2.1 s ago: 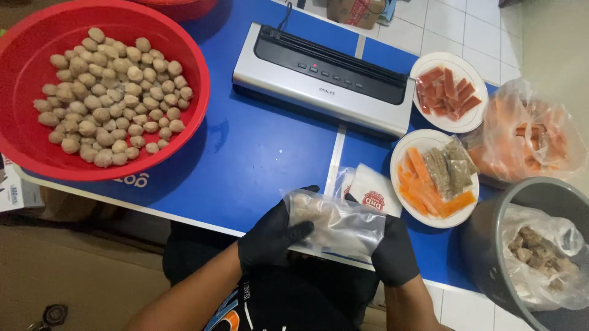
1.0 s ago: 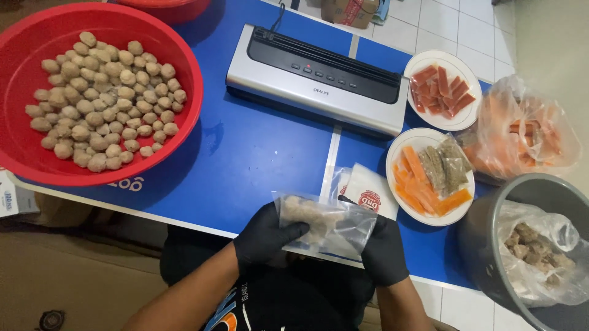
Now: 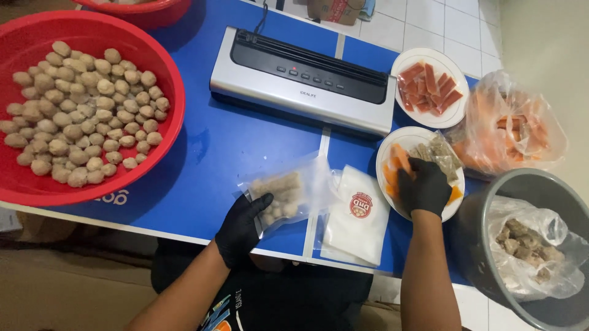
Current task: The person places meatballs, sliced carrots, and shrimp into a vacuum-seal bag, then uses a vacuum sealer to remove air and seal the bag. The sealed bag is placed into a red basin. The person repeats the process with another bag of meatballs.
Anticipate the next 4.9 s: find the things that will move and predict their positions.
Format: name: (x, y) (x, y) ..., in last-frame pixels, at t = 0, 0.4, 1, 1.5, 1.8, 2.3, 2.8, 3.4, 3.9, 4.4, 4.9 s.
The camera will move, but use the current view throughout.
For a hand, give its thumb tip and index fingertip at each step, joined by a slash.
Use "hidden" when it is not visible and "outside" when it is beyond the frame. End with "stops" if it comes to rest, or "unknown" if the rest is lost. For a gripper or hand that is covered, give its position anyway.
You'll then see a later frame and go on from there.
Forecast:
clear vacuum bag of meatballs: (289, 194) (292, 194) (314, 211) (304, 204) (304, 200) (308, 202) (308, 206) (311, 207) (313, 204) (307, 202) (305, 201)
orange sachet: (402, 160) (385, 177) (311, 225) (296, 216) (295, 211) (293, 210) (294, 219) (291, 222) (292, 221) (293, 217) (295, 214)
left hand: (276, 191)/(278, 183) (278, 191)/(280, 184) (290, 206)/(303, 187) (288, 207)/(287, 173) (287, 196)/(287, 170) (270, 184)/(291, 170) (283, 202)/(296, 192) (296, 194)/(295, 188) (300, 205)/(302, 187) (296, 202)/(294, 185) (299, 196)/(303, 187)
right hand: (399, 170)/(407, 164) (392, 196)/(397, 180) (344, 227)/(337, 222) (343, 207)/(340, 203) (357, 217)/(344, 202) (319, 232)/(322, 200) (311, 239)/(309, 211) (304, 235)/(311, 209) (314, 221)/(326, 197) (303, 221)/(320, 190) (345, 201)/(342, 190)

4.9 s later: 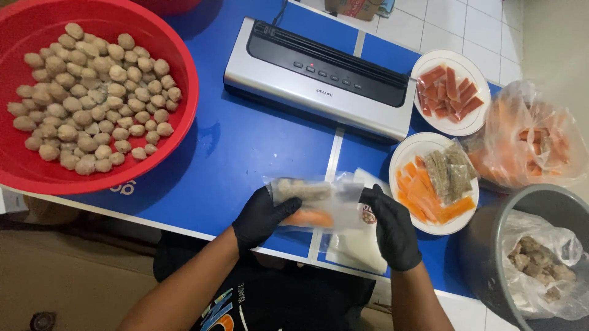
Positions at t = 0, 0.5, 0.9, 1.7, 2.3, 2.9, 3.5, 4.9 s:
clear vacuum bag of meatballs: (316, 203) (316, 206) (312, 203) (307, 192) (305, 186) (309, 191) (310, 194) (307, 198)
orange sachet: (306, 218) (307, 220) (303, 217) (301, 207) (302, 202) (306, 205) (299, 209) hidden
dark red sauce sachet: hidden hidden hidden hidden (453, 131) (354, 194) (326, 197) (302, 194)
left hand: (310, 199)/(314, 189) (310, 202)/(312, 190) (305, 201)/(307, 190) (303, 188)/(307, 174) (290, 188)/(297, 170) (299, 189)/(304, 177) (285, 178)/(298, 177) (288, 246)/(288, 172)
right hand: (356, 206)/(353, 194) (327, 159)/(326, 144) (407, 164)/(414, 158) (431, 111)/(430, 93) (461, 140)/(468, 136) (372, 199)/(374, 191) (353, 207)/(354, 191) (324, 192)/(333, 188)

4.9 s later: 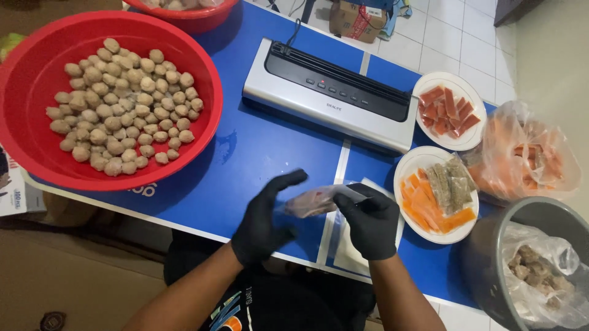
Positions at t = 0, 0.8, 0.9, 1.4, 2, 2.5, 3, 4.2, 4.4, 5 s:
clear vacuum bag of meatballs: (319, 200) (310, 203) (310, 205) (311, 205) (312, 193) (317, 197) (312, 191) (304, 194) stops
left hand: (305, 242)/(303, 175) (300, 196)/(293, 186) (303, 198)/(295, 193) (305, 197)/(295, 198) (296, 166)/(297, 168) (304, 180)/(302, 181) (306, 180)/(299, 177) (295, 158)/(297, 167) (294, 158)/(296, 167) (291, 113)/(307, 85)
right hand: (336, 196)/(344, 192) (319, 204)/(324, 195) (313, 205)/(321, 198) (325, 202)/(328, 202) (337, 179)/(332, 176) (357, 188)/(339, 192) (319, 186)/(325, 181) (333, 174)/(335, 174) stops

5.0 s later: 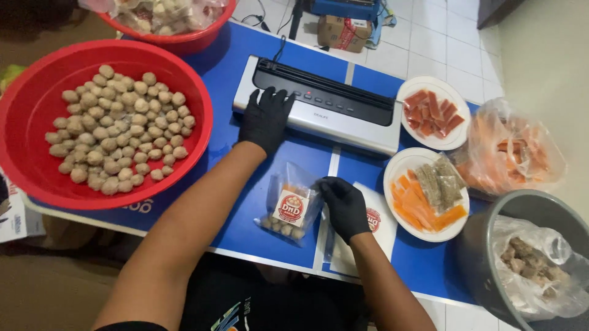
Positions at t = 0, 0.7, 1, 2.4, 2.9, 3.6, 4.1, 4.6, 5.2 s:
clear vacuum bag of meatballs: (291, 205) (293, 203) (295, 203) (307, 164) (309, 152) stops
silver and black vacuum sealer lid: (318, 108) (328, 92) (350, 60) (337, 54) (337, 54) (337, 54) (337, 54) (333, 53) (319, 100)
left hand: (279, 126)/(291, 99) (282, 85)/(286, 81) (302, 27)/(297, 28) (298, 133)/(293, 139) (300, 123)/(290, 124) (311, 154)/(307, 125) (315, 165)/(304, 120) (307, 200)/(297, 164) (280, 165)/(275, 142)
right hand: (321, 183)/(318, 182) (322, 186)/(317, 183) (323, 185)/(316, 183) (334, 142)/(339, 145) (333, 133)/(337, 139) (329, 143)/(333, 137) (332, 142)/(338, 132) (393, 63)/(414, 29) (379, 143)/(387, 120)

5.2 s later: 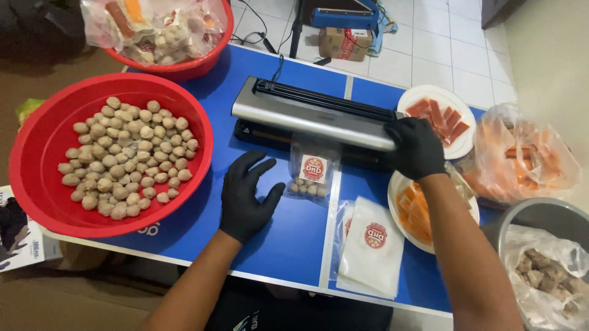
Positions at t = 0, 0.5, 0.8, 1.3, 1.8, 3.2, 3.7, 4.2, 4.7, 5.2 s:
left hand: (280, 184)/(274, 161) (294, 107)/(284, 93) (276, 83)/(265, 73) (279, 80)/(268, 78) (279, 79)/(268, 79) (276, 83)/(262, 76) (307, 123)/(312, 111) (315, 130)/(317, 120) (294, 125)/(289, 108) (272, 119)/(270, 109)
right hand: (381, 155)/(388, 131) (363, 159)/(379, 136) (378, 116)/(394, 102) (367, 122)/(383, 105) (366, 121)/(383, 106) (368, 123)/(383, 106) (370, 120)/(383, 107) (369, 121)/(381, 107) (370, 119)/(382, 106) (373, 120)/(385, 105)

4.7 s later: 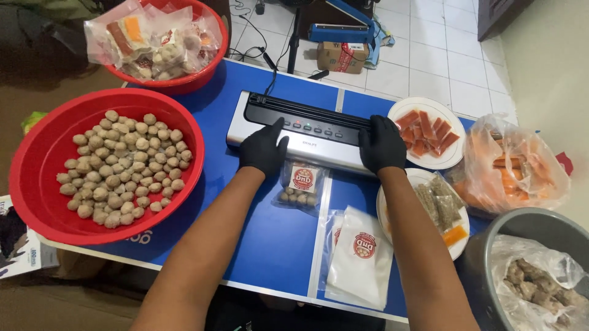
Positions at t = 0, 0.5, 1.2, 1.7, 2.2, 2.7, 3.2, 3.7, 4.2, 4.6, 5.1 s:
left hand: (286, 136)/(281, 120) (265, 131)/(263, 120) (291, 174)/(283, 183) (296, 174)/(285, 175) (295, 174)/(285, 172) (296, 175)/(286, 173) (295, 175)/(285, 172) (296, 174)/(286, 172) (289, 172)/(284, 175) stops
right hand: (361, 130)/(372, 117) (363, 131)/(376, 116) (304, 192)/(316, 203) (304, 194)/(317, 198) (308, 192)/(320, 195) stops

